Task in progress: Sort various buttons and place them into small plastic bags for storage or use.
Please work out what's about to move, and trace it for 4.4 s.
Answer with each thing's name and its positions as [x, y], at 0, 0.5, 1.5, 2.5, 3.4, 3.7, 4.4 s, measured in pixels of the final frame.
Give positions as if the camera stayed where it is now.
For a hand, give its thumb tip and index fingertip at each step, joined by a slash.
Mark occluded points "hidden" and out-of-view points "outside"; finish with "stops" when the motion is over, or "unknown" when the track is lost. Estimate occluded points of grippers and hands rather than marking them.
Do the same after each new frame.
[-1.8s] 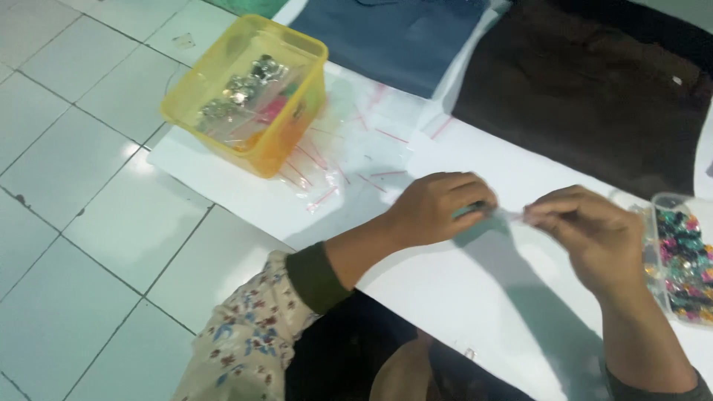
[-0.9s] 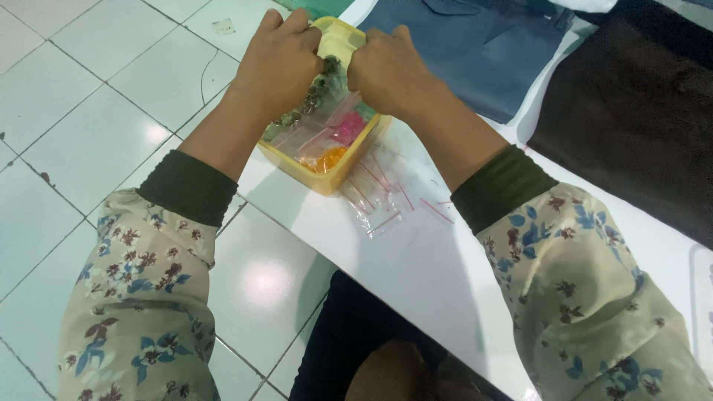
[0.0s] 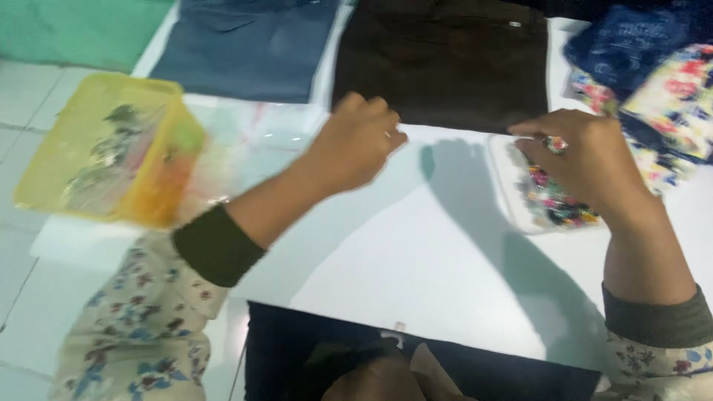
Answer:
round black button: hidden hidden hidden hidden hidden [523, 157] [400, 163]
round black button: hidden hidden hidden hidden hidden [528, 160] [413, 165]
left hand: [375, 140]/[384, 150] [536, 180]/[548, 163] [518, 159]/[529, 158] [518, 169]/[526, 160] [526, 163]/[532, 157] [528, 157]/[536, 146] [402, 168]/[408, 161]
right hand: [524, 143]/[513, 129] [582, 173]/[583, 146] [547, 167]/[542, 154] [542, 176]/[538, 164] [537, 172]/[538, 162] [540, 159]/[547, 150] [421, 168]/[424, 164]

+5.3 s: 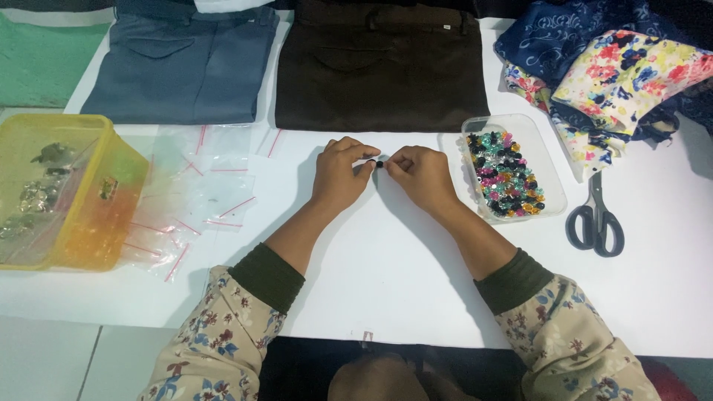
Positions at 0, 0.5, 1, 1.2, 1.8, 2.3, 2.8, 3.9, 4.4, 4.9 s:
round black button: hidden hidden hidden hidden [505, 131] [439, 153] [364, 165] hidden [370, 163] [370, 163]
round black button: hidden hidden hidden hidden [511, 136] [445, 157] [388, 167] hidden [380, 165] [380, 165]
left hand: [370, 163]/[376, 156] [432, 170]/[442, 159] [480, 160]/[485, 156] [481, 159]/[487, 157] [508, 142]/[517, 125] [442, 156]/[445, 147] [362, 167]/[365, 162] [393, 162]/[398, 154] [476, 144]/[479, 141] [468, 142]/[472, 143]
right hand: [392, 165]/[393, 164] [516, 140]/[508, 128] [517, 167]/[510, 155] [517, 166]/[513, 156] [517, 139]/[517, 127] [448, 160]/[445, 151] [390, 172]/[385, 158] [461, 121]/[452, 109] [498, 142]/[490, 133] [497, 144]/[491, 134]

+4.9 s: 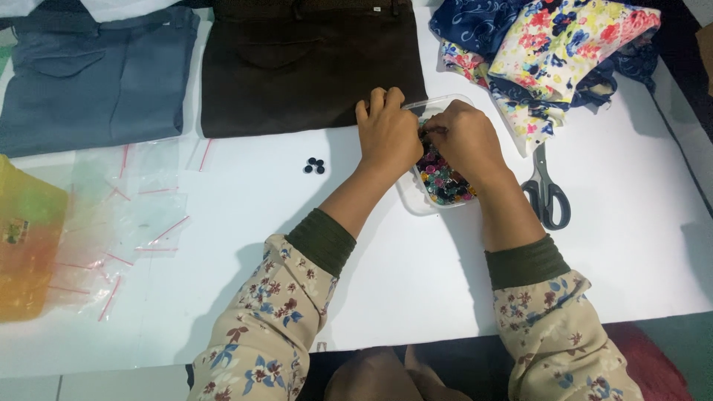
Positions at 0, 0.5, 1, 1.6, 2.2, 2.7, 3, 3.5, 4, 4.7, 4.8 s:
round black button: hidden hidden hidden [307, 145] [311, 176] stops
round black button: hidden hidden hidden [350, 152] [319, 178] stops
left hand: [406, 135]/[411, 135] [409, 136]/[411, 135] [413, 136]/[413, 131] [296, 147]/[292, 144] [300, 178]/[300, 179] [305, 188]/[305, 172] [291, 171]/[295, 150] [343, 151]/[349, 136] [427, 145]/[434, 140] [418, 141]/[424, 140] [419, 142]/[425, 138]
right hand: [435, 134]/[428, 124] [434, 137]/[429, 127] [430, 135]/[429, 128] [356, 154]/[350, 155] [325, 180]/[322, 177] [327, 181]/[325, 176] [339, 165]/[333, 162] [447, 105]/[444, 98] [461, 117]/[454, 111] [453, 134]/[449, 131] [454, 137]/[448, 132]

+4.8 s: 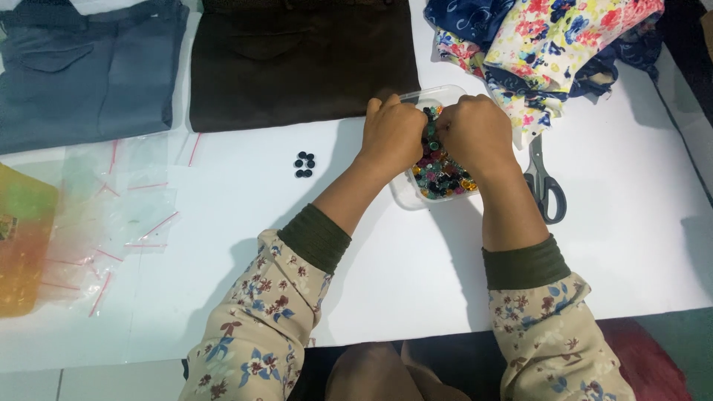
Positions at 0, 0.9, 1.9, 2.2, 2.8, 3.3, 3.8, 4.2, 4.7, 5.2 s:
small clear zip bag with red seal: hidden hidden hidden hidden hidden outside outside outside outside [86, 248]
round black button: hidden hidden [317, 146] [299, 192] [296, 184] [294, 191] stops
round black button: hidden hidden [346, 146] [309, 183] [310, 183] [306, 188] stops
left hand: [411, 137]/[417, 133] [419, 143]/[421, 137] [310, 149]/[308, 147] [289, 198]/[287, 194] [283, 181]/[274, 186] [123, 215]/[110, 210] [141, 251]/[123, 220] [128, 237]/[132, 232] [177, 199]/[169, 186] [237, 158]/[243, 152]
right hand: [447, 132]/[441, 126] [443, 139]/[443, 131] [351, 150]/[338, 147] [309, 188]/[302, 182] [299, 191]/[293, 185] [191, 260]/[192, 259] [151, 232]/[162, 229] [154, 242]/[147, 223] [185, 196]/[171, 178] [249, 165]/[240, 143]

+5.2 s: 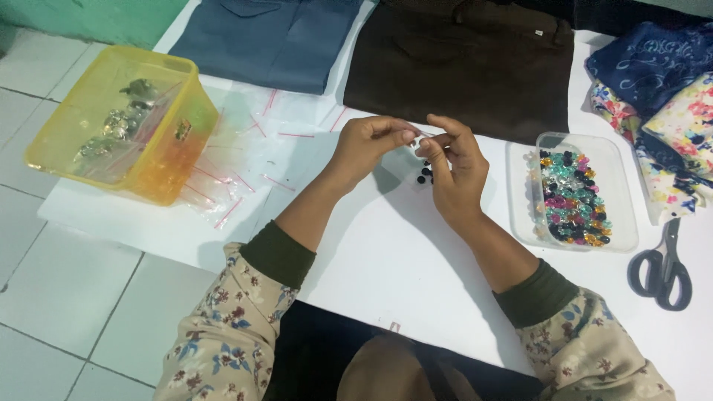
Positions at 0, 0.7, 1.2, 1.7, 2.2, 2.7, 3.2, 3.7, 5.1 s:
small clear zip bag with red seal: [410, 150] [396, 150] [400, 147] [397, 141] [394, 131] [395, 135] [401, 138] stops
round black button: [421, 179] [421, 179] [421, 179] [421, 179] [416, 180] [422, 139] hidden hidden hidden
left hand: [420, 131]/[420, 128] [404, 159]/[398, 147] [407, 151]/[424, 129] [414, 167]/[418, 129] [406, 155]/[405, 112] [408, 162]/[409, 119] [417, 166]/[417, 121] [415, 160]/[414, 120] [416, 157]/[413, 122]
right hand: [427, 140]/[430, 119] [394, 157]/[400, 148] [404, 160]/[400, 161] [417, 155]/[402, 144] [419, 184]/[413, 176] [422, 142]/[422, 133] [439, 137]/[440, 129] [437, 183]/[433, 178] [427, 162]/[423, 154]

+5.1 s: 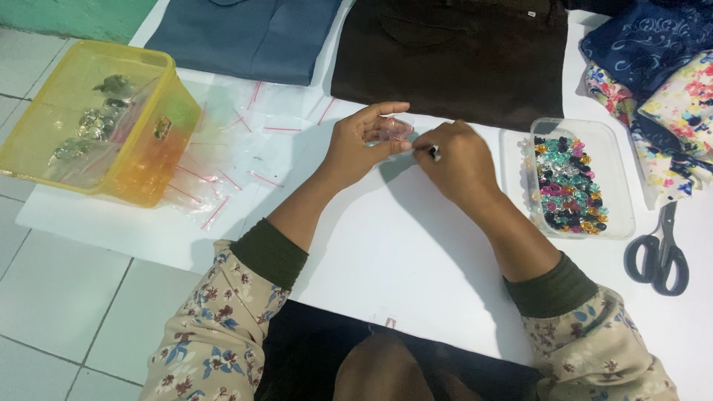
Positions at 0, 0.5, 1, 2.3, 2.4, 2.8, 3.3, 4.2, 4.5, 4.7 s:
round black button: [424, 146] [424, 146] [424, 146] [424, 146] [424, 146] [428, 150] [411, 126] hidden hidden hidden
round black button: [419, 153] [419, 153] [419, 153] [419, 153] [419, 153] [419, 153] [419, 153] [419, 153] [420, 138] [420, 123]
round black button: [416, 146] [408, 124] hidden hidden hidden hidden hidden hidden hidden hidden
right hand: [422, 151]/[417, 143] [413, 129]/[409, 120] [432, 170]/[428, 163] [429, 151]/[425, 132] [429, 156]/[427, 140] [434, 152]/[427, 145] [414, 133]/[414, 117] [424, 159]/[419, 149] [428, 144]/[424, 135] [424, 129]/[424, 119]

